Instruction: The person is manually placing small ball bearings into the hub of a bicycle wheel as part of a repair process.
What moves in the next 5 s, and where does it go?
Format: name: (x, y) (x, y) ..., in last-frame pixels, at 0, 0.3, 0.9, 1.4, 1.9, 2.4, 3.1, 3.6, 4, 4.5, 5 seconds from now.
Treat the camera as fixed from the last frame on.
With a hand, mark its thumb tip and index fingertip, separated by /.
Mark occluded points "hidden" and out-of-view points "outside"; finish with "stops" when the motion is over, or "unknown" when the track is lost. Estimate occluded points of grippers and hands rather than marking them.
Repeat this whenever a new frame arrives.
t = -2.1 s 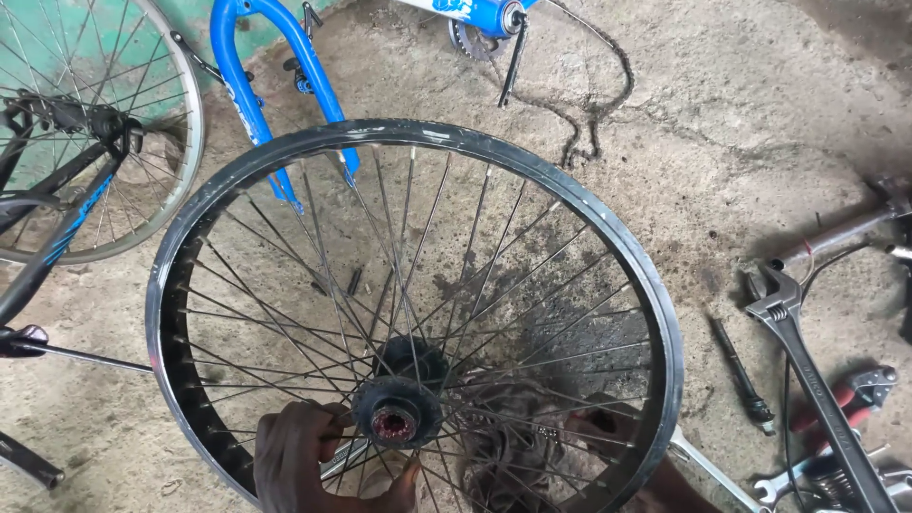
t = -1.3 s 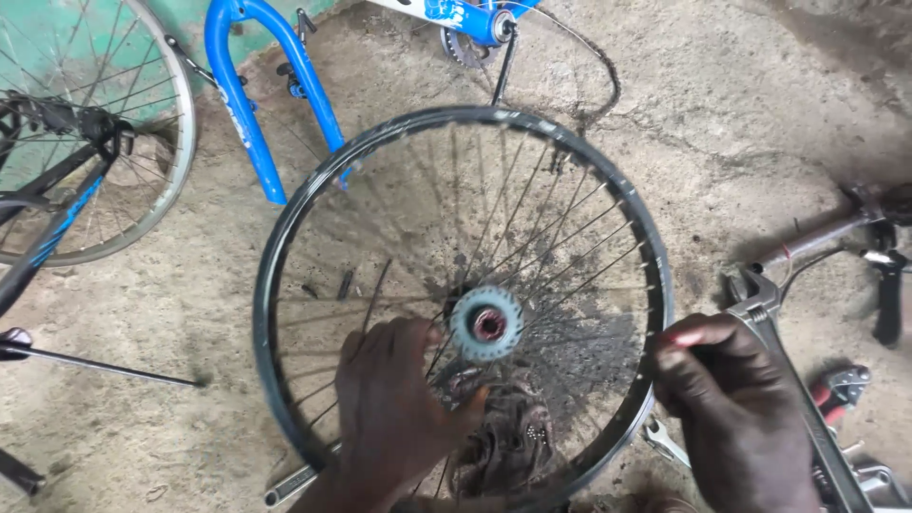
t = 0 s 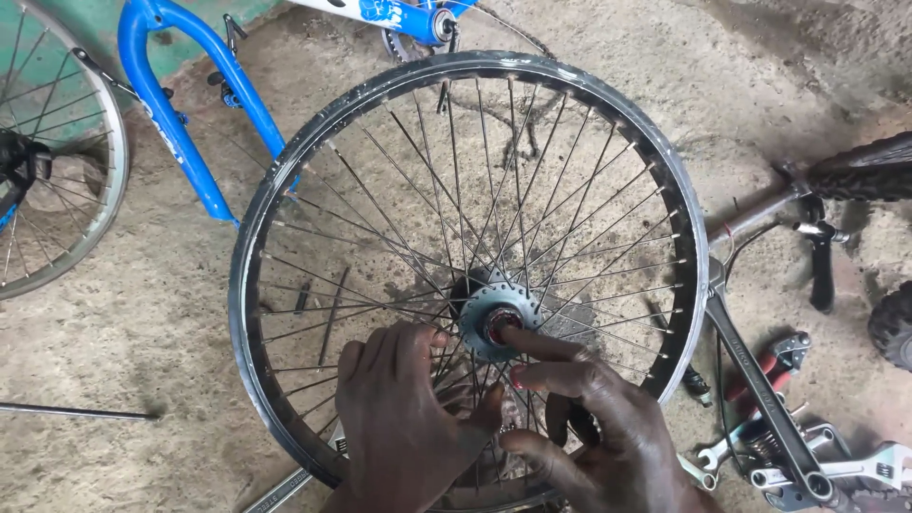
black spoked bicycle wheel without tire: (479, 296) (482, 292) (476, 288) (473, 295) (469, 304) (474, 309) (479, 318) (477, 319) (474, 319) stops
left hand: (496, 386)/(441, 341) (500, 386)/(440, 345) (499, 394)/(431, 342) (494, 397)/(432, 356) (490, 405)/(431, 361) (493, 411)/(431, 368) (498, 423)/(439, 374) (500, 423)/(440, 377) (491, 421)/(440, 377) stops
right hand: (506, 451)/(520, 395) (503, 490)/(515, 432) (548, 477)/(563, 410) (546, 458)/(557, 396) (557, 449)/(573, 384) (536, 498)/(543, 407) (513, 497)/(510, 390) (517, 500)/(515, 394) (513, 505)/(513, 397) (502, 501)/(515, 388) (490, 503)/(518, 377)

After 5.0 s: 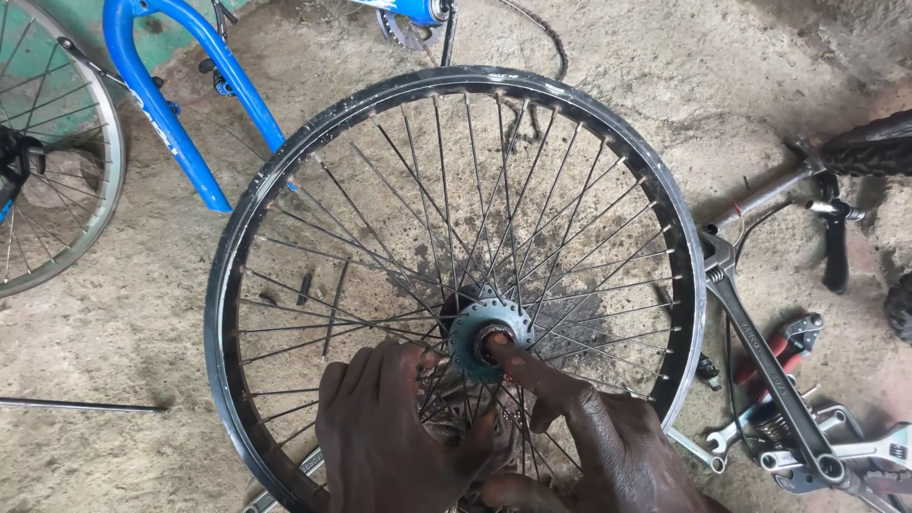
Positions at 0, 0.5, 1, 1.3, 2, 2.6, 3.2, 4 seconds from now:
black spoked bicycle wheel without tire: (467, 313) (466, 310) (465, 311) (474, 312) (350, 291) (383, 323) (391, 329) (388, 334)
left hand: (489, 413)/(435, 368) (491, 408)/(432, 359) (488, 412)/(434, 359) (485, 416)/(433, 369) (339, 339)/(361, 330) (339, 364)/(424, 381) (353, 375)/(437, 372) (353, 377)/(435, 374)
right hand: (488, 498)/(517, 369) (542, 492)/(573, 365) (525, 506)/(539, 373) (504, 507)/(568, 395) (731, 392)/(687, 316) (471, 433)/(457, 349) (462, 452)/(452, 366) (486, 452)/(474, 366)

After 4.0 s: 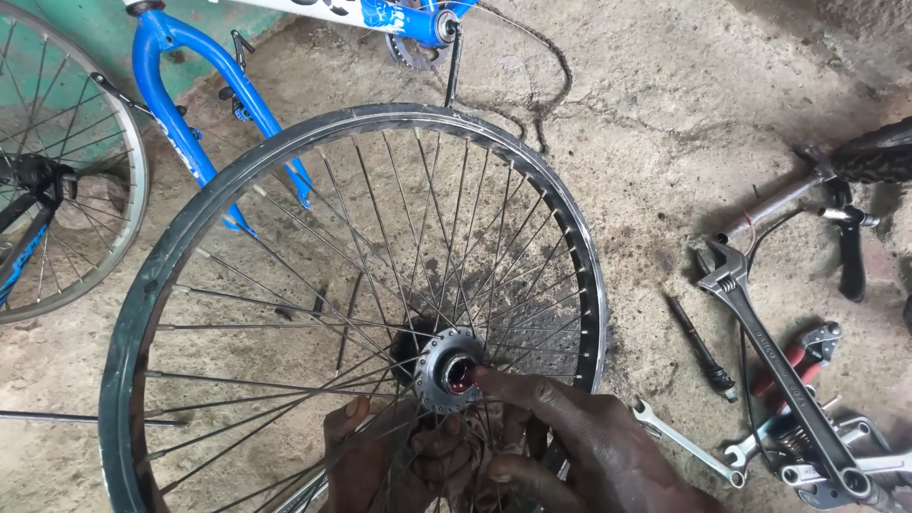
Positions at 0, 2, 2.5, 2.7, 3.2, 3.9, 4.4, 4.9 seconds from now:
black spoked bicycle wheel without tire: (399, 351) hidden hidden hidden (416, 356) (426, 364) (495, 375) (498, 411)
right hand: (496, 474)/(484, 386) (491, 454)/(537, 320) (561, 412)/(558, 295) (495, 473)/(541, 326) (496, 478)/(503, 369) (473, 481)/(542, 324) (528, 413)/(556, 339) (556, 446)/(535, 376)

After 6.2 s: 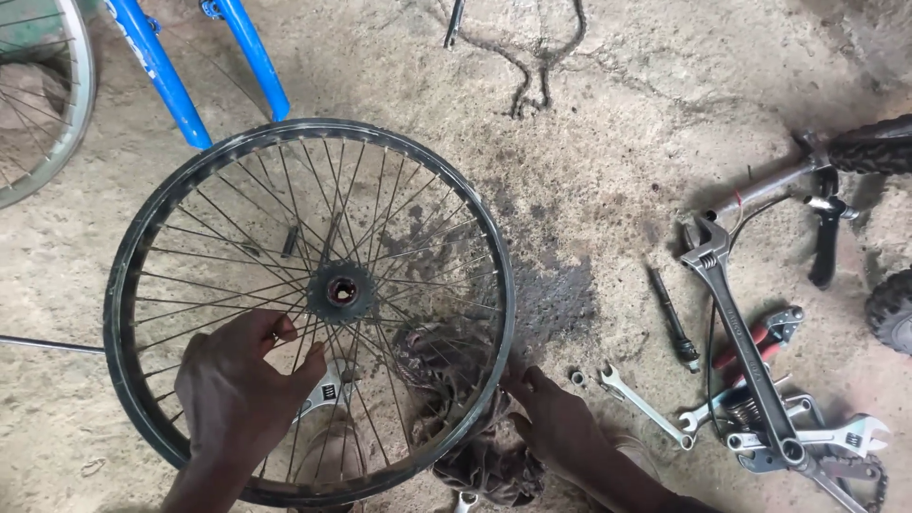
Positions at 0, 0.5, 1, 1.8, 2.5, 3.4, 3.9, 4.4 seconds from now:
black spoked bicycle wheel without tire: (325, 302) (324, 304) (324, 306) (322, 306) (323, 308) (336, 315) (412, 330) (423, 336)
left hand: (309, 350)/(288, 333) (309, 351)/(285, 336) (310, 350)/(287, 338) (308, 351)/(285, 338) (308, 352)/(287, 336) (318, 361)/(301, 343) (384, 383)/(373, 365) (399, 391)/(390, 365)
right hand: (518, 421)/(500, 373) (513, 426)/(501, 377) (510, 414)/(501, 378) (520, 402)/(506, 380) (513, 400)/(504, 381) (516, 390)/(516, 380) (486, 405)/(470, 349) (480, 416)/(465, 359)

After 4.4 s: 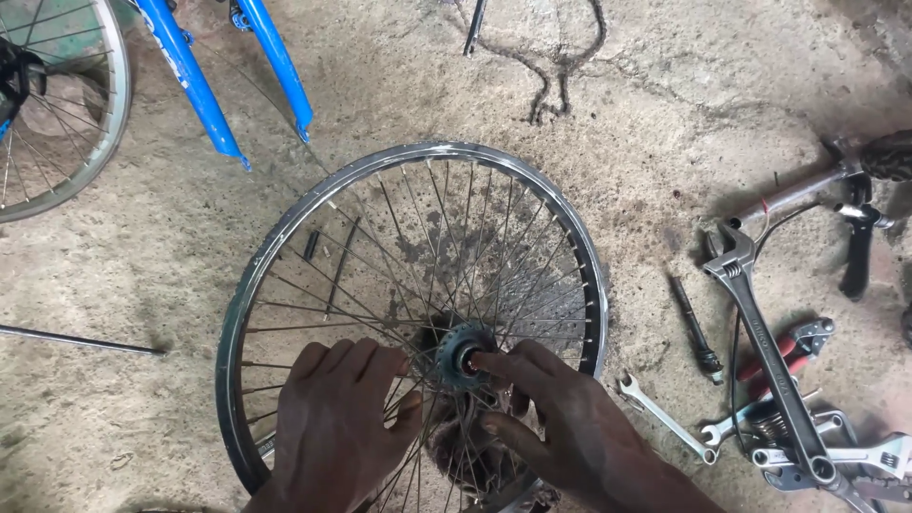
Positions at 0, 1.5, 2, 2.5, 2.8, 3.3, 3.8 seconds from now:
left hand: (409, 397)/(401, 371) (405, 407)/(399, 379) (404, 408)/(398, 378) (407, 413)/(398, 378) (405, 410)/(398, 376) (413, 413)/(405, 388) (416, 414)/(407, 388)
right hand: (490, 425)/(476, 367) (481, 451)/(471, 376) (487, 452)/(474, 392) (470, 457)/(477, 367) (478, 456)/(473, 385) (501, 414)/(481, 372) (498, 421)/(481, 380)

